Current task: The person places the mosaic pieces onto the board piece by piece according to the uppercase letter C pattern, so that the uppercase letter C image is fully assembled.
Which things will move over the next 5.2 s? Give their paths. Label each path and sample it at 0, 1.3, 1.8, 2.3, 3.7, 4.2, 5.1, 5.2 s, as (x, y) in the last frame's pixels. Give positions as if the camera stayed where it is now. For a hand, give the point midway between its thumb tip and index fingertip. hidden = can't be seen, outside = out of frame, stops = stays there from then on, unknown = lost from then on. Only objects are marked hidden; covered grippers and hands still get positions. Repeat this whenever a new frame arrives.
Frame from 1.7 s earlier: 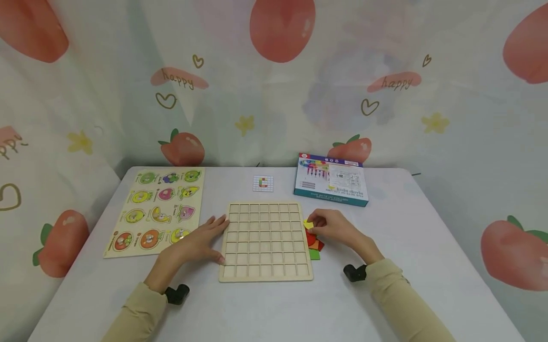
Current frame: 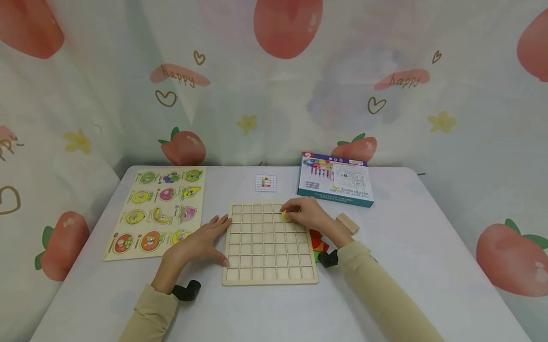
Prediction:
red square tile: (315, 237) (315, 237) (315, 237) (316, 234) (305, 226) (289, 220) (270, 216) (268, 216)
right hand: (292, 213) (296, 213) (315, 221) (324, 232) (312, 223) (298, 219) (278, 215) (277, 215)

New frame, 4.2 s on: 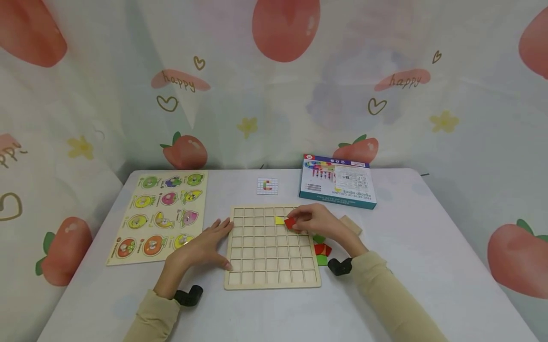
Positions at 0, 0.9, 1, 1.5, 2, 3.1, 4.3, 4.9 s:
red square tile: (290, 222) (271, 219) stops
yellow quarter-circle tile: hidden hidden hidden hidden hidden (315, 226) (298, 219) (277, 218)
right hand: (300, 222) (280, 218) (279, 218) (281, 219) (295, 218) (325, 226) (306, 216) (284, 214)

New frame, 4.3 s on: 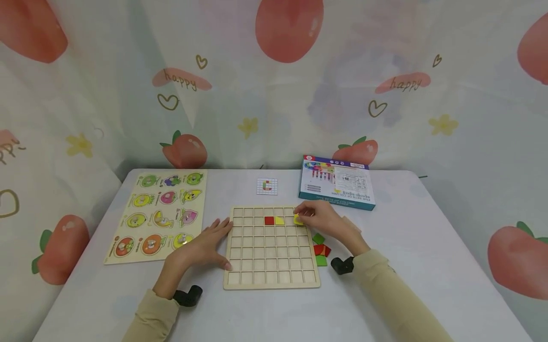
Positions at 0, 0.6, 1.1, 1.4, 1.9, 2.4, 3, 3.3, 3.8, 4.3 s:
yellow quarter-circle tile: (298, 219) (277, 218) (262, 220) stops
right hand: (306, 216) (284, 215) (272, 215) (268, 216) (268, 217) (282, 215) (308, 225) (319, 230) (326, 236) (326, 233)

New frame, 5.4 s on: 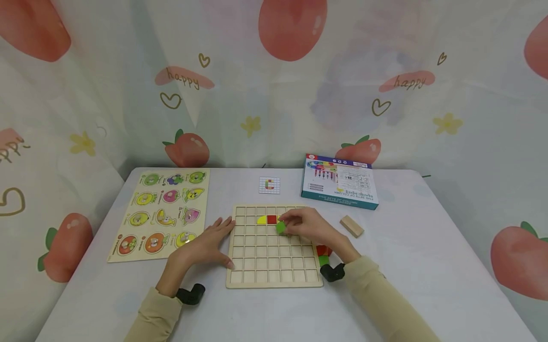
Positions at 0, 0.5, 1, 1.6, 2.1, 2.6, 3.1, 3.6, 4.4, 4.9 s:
green square tile: (281, 228) (268, 227) (261, 227) stops
green square tile: (324, 260) (324, 260) (324, 260) (324, 260) (324, 260) (324, 260) (324, 260) (324, 261) (325, 261) (315, 251)
right hand: (292, 226) (278, 226) (272, 227) (274, 228) (292, 229) (310, 234) (327, 240) (333, 258) (333, 260) (323, 247)

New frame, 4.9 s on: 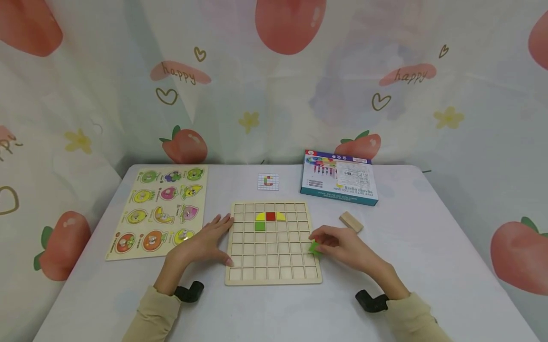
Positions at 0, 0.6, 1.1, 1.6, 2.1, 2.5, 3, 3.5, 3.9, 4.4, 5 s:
green square tile: (314, 248) (286, 234) (270, 231) (261, 231) (260, 236) stops
right hand: (322, 244) (296, 233) (280, 229) (273, 232) (270, 236) (271, 237) (287, 228) (316, 223) (324, 230) (326, 238) (322, 227)

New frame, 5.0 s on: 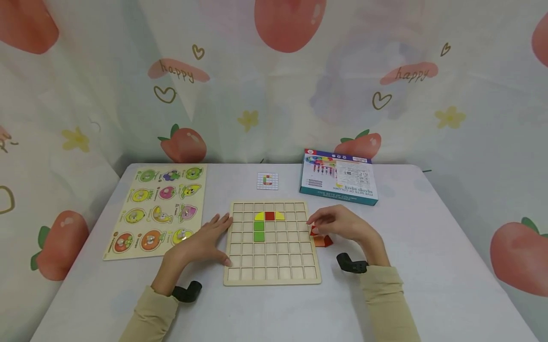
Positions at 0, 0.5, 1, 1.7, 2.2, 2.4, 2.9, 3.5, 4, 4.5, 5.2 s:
red quarter-circle tile: (314, 231) (296, 235) (278, 239) (265, 244) (260, 246) stops
right hand: (321, 227) (304, 231) (285, 236) (272, 241) (268, 243) (268, 244) (267, 246) (295, 240) (320, 236) (327, 239) (327, 239)

